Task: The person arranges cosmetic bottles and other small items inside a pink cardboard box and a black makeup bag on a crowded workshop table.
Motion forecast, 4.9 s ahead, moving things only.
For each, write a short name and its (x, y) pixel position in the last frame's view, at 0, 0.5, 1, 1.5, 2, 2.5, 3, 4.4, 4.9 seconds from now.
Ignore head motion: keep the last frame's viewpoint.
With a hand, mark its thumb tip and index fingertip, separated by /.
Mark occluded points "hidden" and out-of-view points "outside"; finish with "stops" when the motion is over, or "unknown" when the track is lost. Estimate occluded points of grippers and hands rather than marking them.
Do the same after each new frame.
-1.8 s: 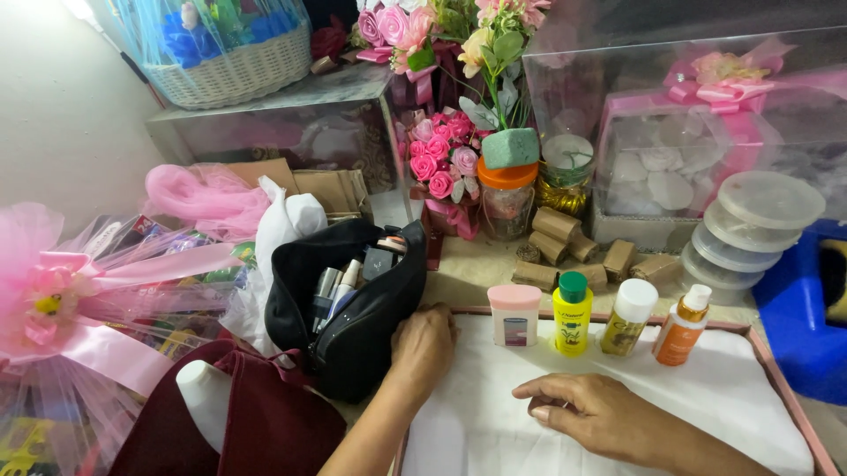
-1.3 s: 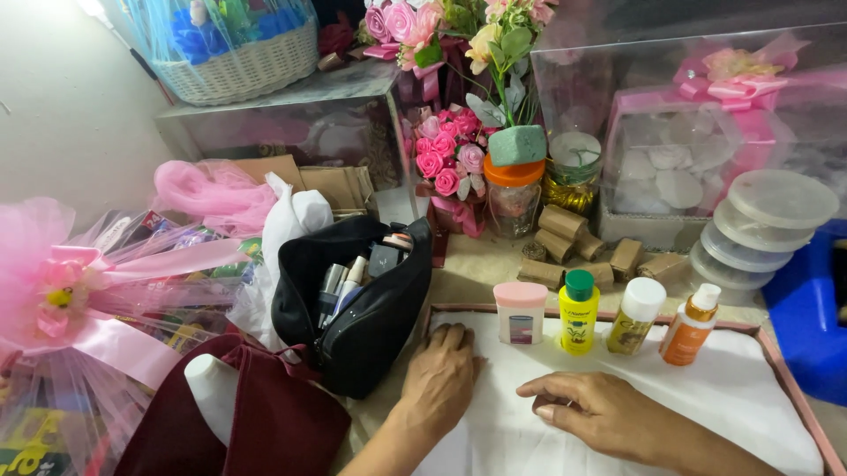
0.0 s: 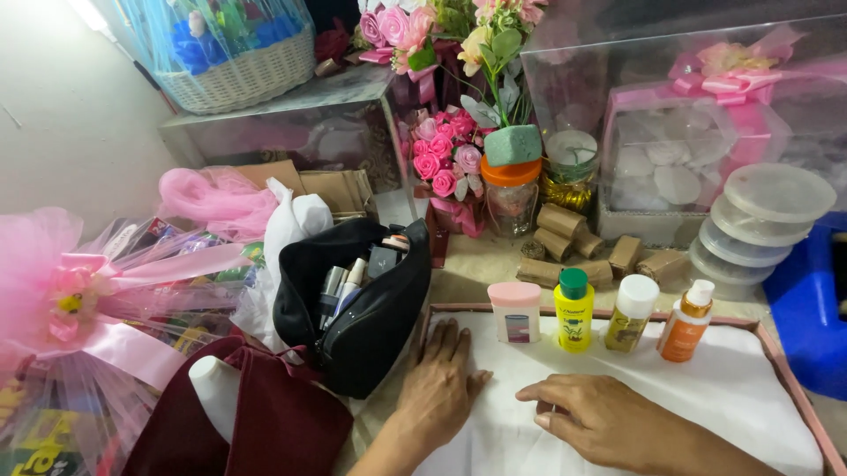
left hand: (487, 371)/(465, 330) (458, 329)/(458, 328) (469, 343)/(461, 334) (460, 334)/(462, 338) (460, 335)/(465, 342) (466, 335)/(453, 334) (458, 330)/(449, 339) (468, 336)/(456, 339) (468, 343)/(454, 337)

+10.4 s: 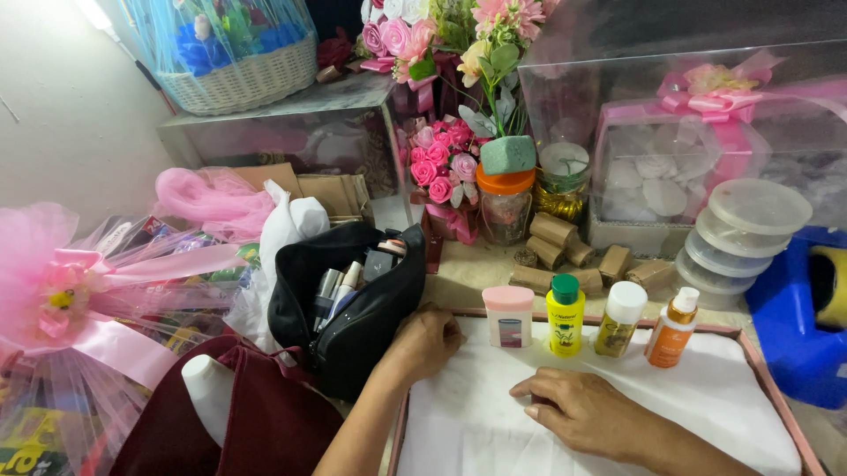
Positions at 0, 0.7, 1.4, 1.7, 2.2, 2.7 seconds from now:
small white piece of tape backing: hidden hidden (440, 322) (426, 316) (499, 430) outside
left hand: (458, 337)/(450, 341) (447, 329)/(443, 336) (428, 328)/(432, 327) (417, 323)/(417, 324) (477, 429)/(479, 430) (464, 443)/(460, 404)
right hand: (530, 408)/(514, 396) (530, 408)/(515, 396) (529, 403)/(513, 393) (528, 403)/(512, 393) (506, 437)/(513, 440) outside

